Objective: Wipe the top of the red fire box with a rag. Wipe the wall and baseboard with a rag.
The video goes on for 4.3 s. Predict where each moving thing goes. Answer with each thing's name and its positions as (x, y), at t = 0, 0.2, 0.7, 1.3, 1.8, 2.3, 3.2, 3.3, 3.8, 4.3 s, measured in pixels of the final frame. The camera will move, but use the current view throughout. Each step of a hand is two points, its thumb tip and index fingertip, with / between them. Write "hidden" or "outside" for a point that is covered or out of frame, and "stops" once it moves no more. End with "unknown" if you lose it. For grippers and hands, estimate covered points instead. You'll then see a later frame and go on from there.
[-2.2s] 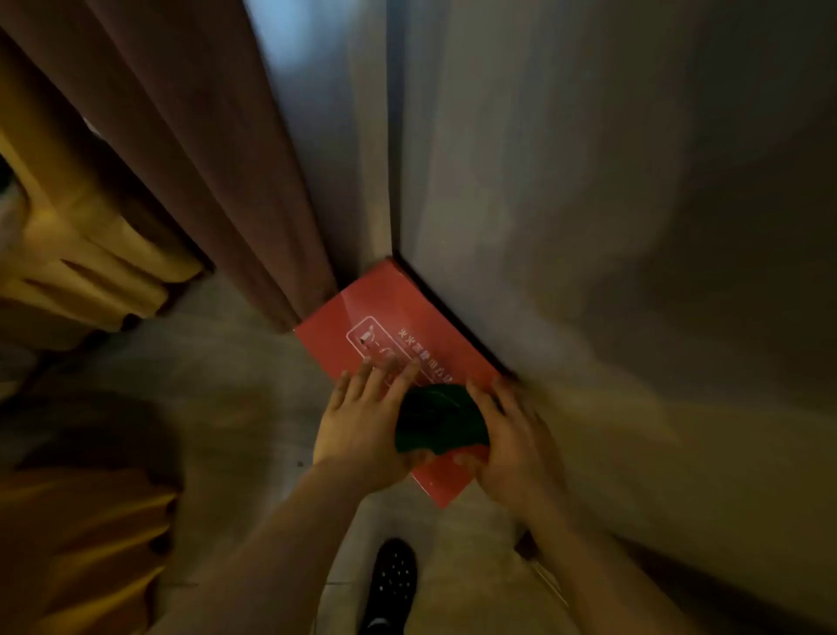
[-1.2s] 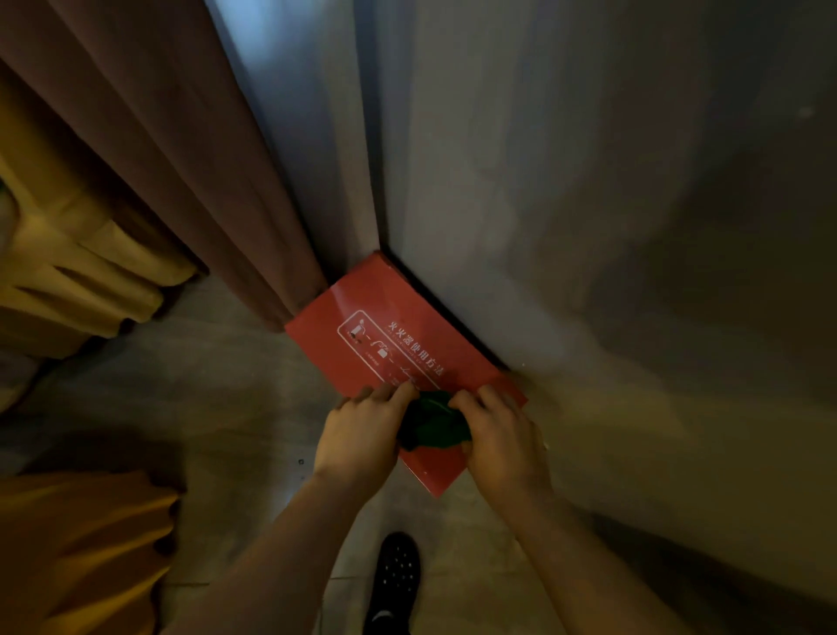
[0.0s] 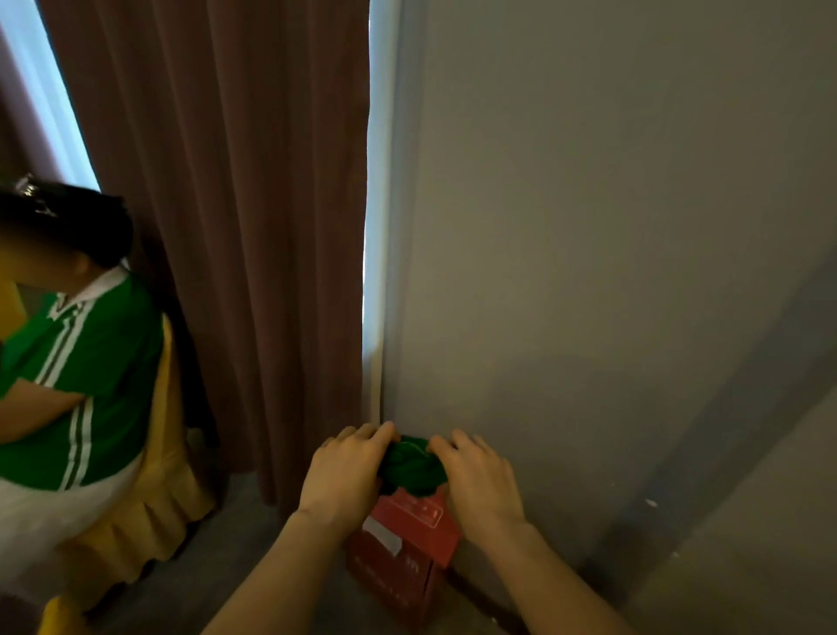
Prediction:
green rag: (413, 467) (418, 437) (530, 374) (751, 406) (719, 423) (637, 434) (579, 542) (569, 556) (523, 608) outside
left hand: (387, 473)/(395, 438) (384, 442)/(399, 411) (490, 374)/(512, 339) (698, 402)/(730, 375) (674, 418)/(701, 390) (600, 430)/(620, 405) (554, 543)/(565, 519) (546, 557)/(556, 533) (507, 610)/(515, 585) outside/(489, 617)
right hand: (443, 473)/(430, 446) (456, 446)/(438, 423) (572, 388)/(555, 353) (805, 440)/(788, 402) (771, 448)/(755, 413) (680, 464)/(667, 433) (608, 563)/(597, 539) (594, 575)/(587, 553) (541, 625)/(537, 602) outside/(505, 628)

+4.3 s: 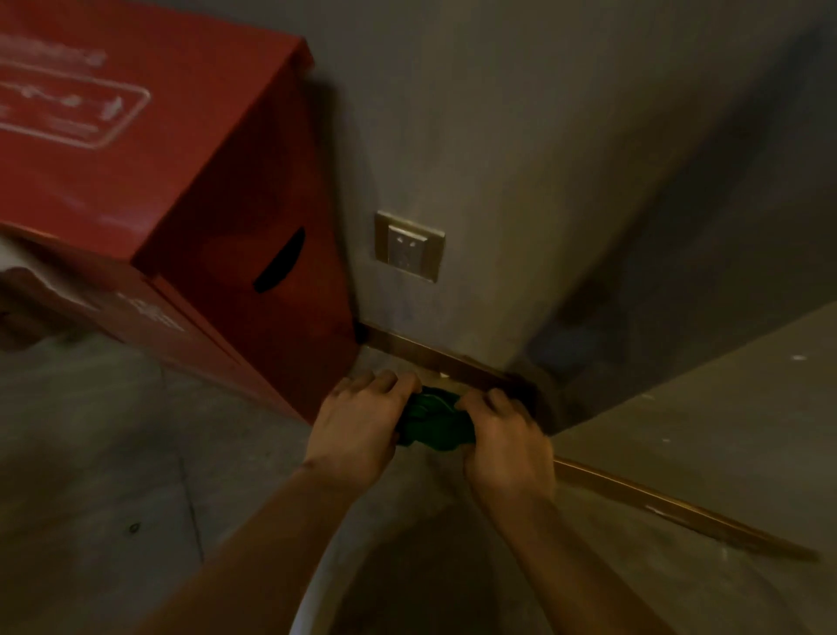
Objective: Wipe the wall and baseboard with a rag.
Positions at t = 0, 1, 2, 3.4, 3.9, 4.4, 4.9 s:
green rag: (434, 419) (432, 413) (426, 410) (415, 395) (430, 398) (452, 407) (467, 414)
left hand: (405, 427)/(417, 384) (412, 416)/(421, 387) (435, 438)/(409, 373) (427, 443)/(395, 373) stops
right hand: (466, 435)/(456, 393) (453, 421)/(448, 393) (429, 423)/(434, 383) (424, 397)/(423, 378) (443, 403)/(443, 385) (466, 415)/(467, 400) (483, 428)/(480, 403)

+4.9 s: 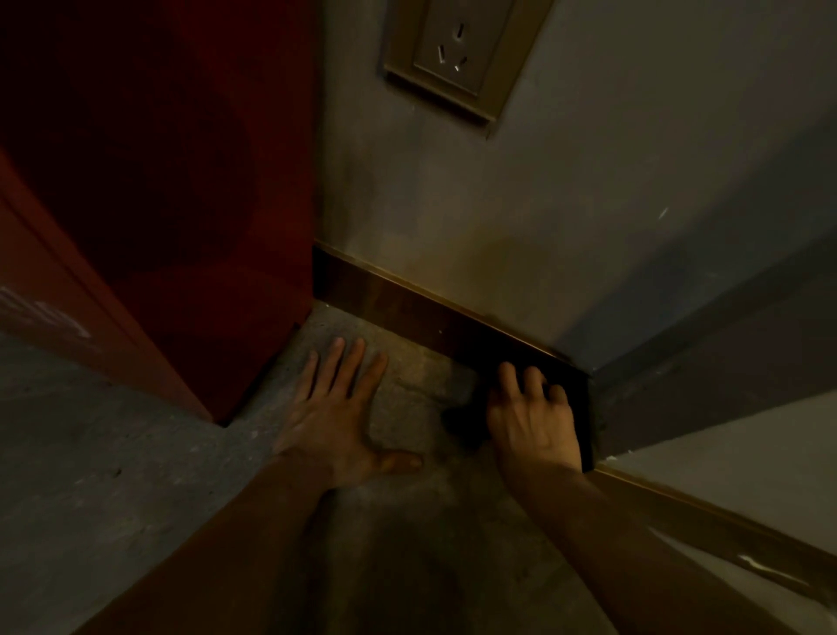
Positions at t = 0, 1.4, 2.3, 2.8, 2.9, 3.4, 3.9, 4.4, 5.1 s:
green rag: (479, 411) (463, 488) (580, 567) outside (699, 634) outside (737, 634) (701, 603) (736, 606)
left hand: (419, 455)/(381, 345) (475, 508)/(481, 416) (569, 580)/(589, 503) outside/(690, 592) outside/(698, 592) outside/(773, 615) outside/(690, 558) outside/(670, 559) outside/(671, 559)
right hand: (505, 432)/(498, 394) (480, 506)/(481, 427) (612, 606)/(602, 539) outside/(669, 621) outside/(673, 630) outside outside/(762, 617) (740, 607)/(716, 570) (791, 631)/(765, 590)

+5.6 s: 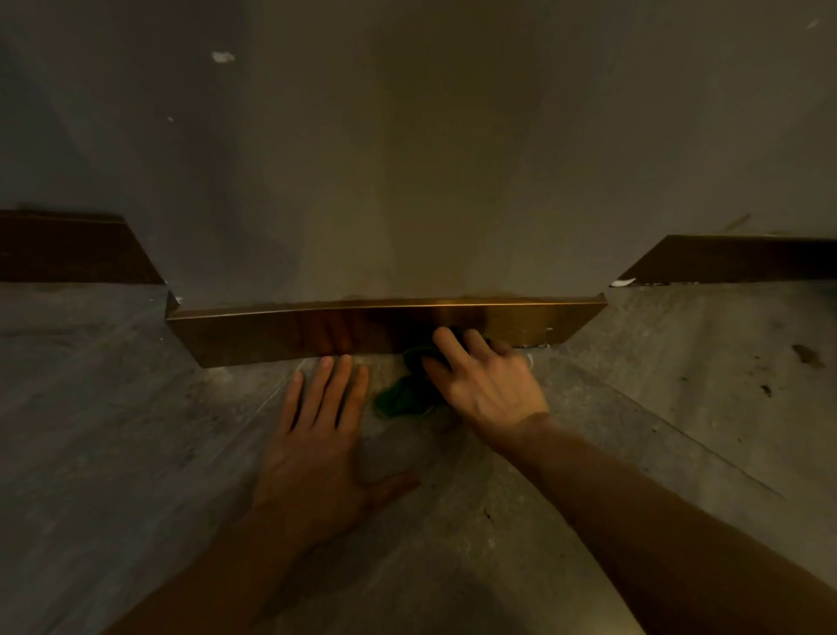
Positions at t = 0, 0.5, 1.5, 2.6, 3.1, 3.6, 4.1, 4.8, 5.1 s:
green rag: (418, 382) (445, 376) (534, 366) (433, 444) (444, 454) (497, 421) outside (776, 289) (722, 316)
left hand: (418, 473)/(366, 368) (458, 466)/(401, 356) (510, 473)/(450, 369) (404, 461)/(424, 392) (401, 461)/(443, 416) (469, 427)/(495, 382) outside (752, 296)/(755, 249) (701, 326)/(706, 285)
right hand: (455, 379)/(442, 357) (483, 374)/(472, 355) (576, 369)/(561, 343) (433, 484)/(461, 385) (474, 477)/(479, 422) (542, 446)/(543, 391) outside (786, 313)/(795, 261) (713, 343)/(721, 277)

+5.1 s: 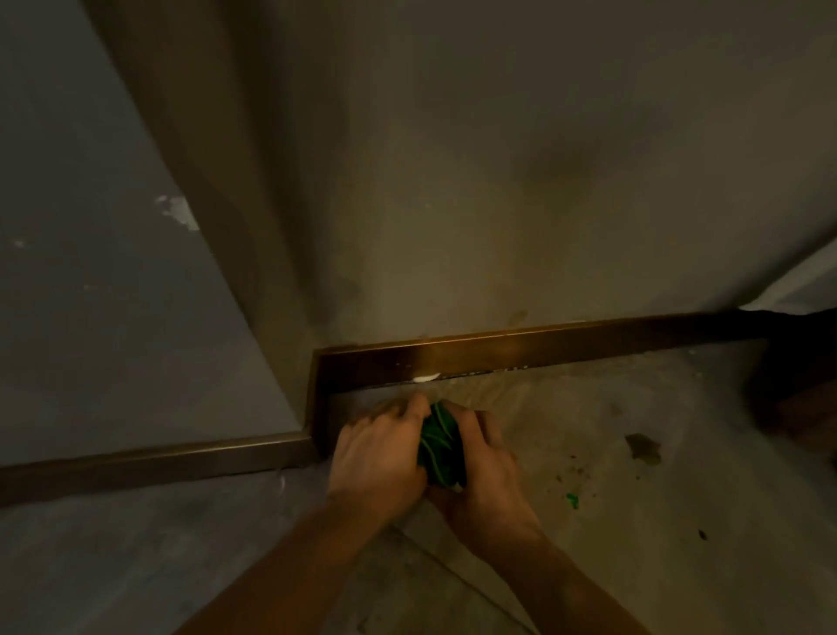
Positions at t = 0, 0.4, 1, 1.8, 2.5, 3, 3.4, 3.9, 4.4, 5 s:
green rag: (442, 446) (438, 433) (433, 421) (405, 409) (414, 410) (446, 400) (461, 399) (475, 394) (413, 411) (443, 402)
left hand: (428, 456)/(429, 410) (439, 456)/(423, 399) (457, 463)/(403, 399) (454, 457)/(391, 397) stops
right hand: (422, 482)/(442, 402) (448, 449)/(446, 405) (453, 450)/(438, 401) (414, 438)/(400, 382) (434, 388)/(429, 385) (462, 384)/(450, 370) (482, 389)/(467, 370) (495, 395)/(478, 367) (422, 394)/(417, 390) (463, 389)/(452, 377)

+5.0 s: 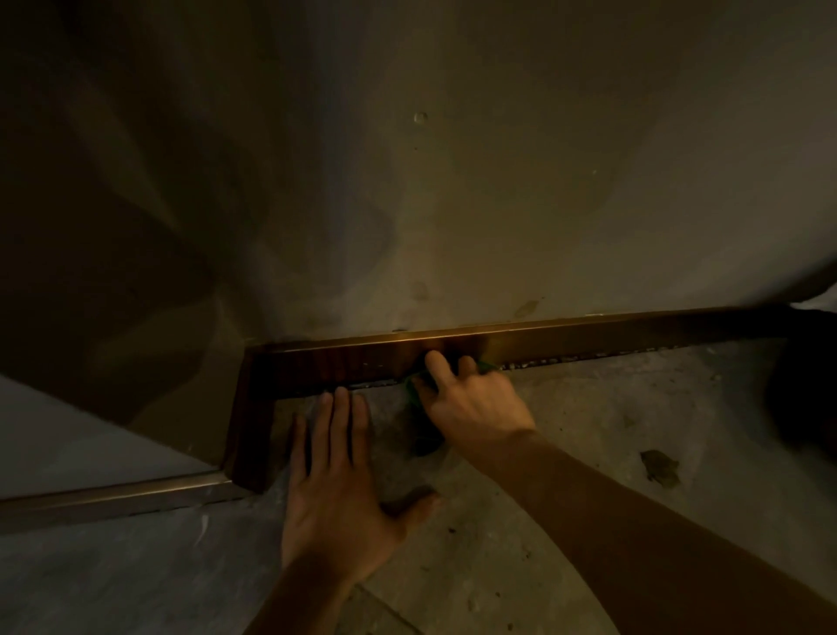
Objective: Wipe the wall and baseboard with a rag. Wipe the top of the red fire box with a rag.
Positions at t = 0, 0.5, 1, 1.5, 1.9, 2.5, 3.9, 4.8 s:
green rag: (424, 411) (461, 404) (502, 387) (491, 400) (474, 412) (467, 502) hidden hidden
left hand: (437, 489)/(357, 402) (438, 491)/(357, 401) (436, 489)/(358, 398) (437, 489)/(355, 392) (460, 480)/(391, 369) (439, 499)/(451, 450) unknown
right hand: (450, 397)/(436, 379) (492, 398)/(477, 375) (536, 396)/(518, 366) (518, 403)/(507, 378) (501, 418)/(489, 377) (460, 514)/(487, 454) unknown

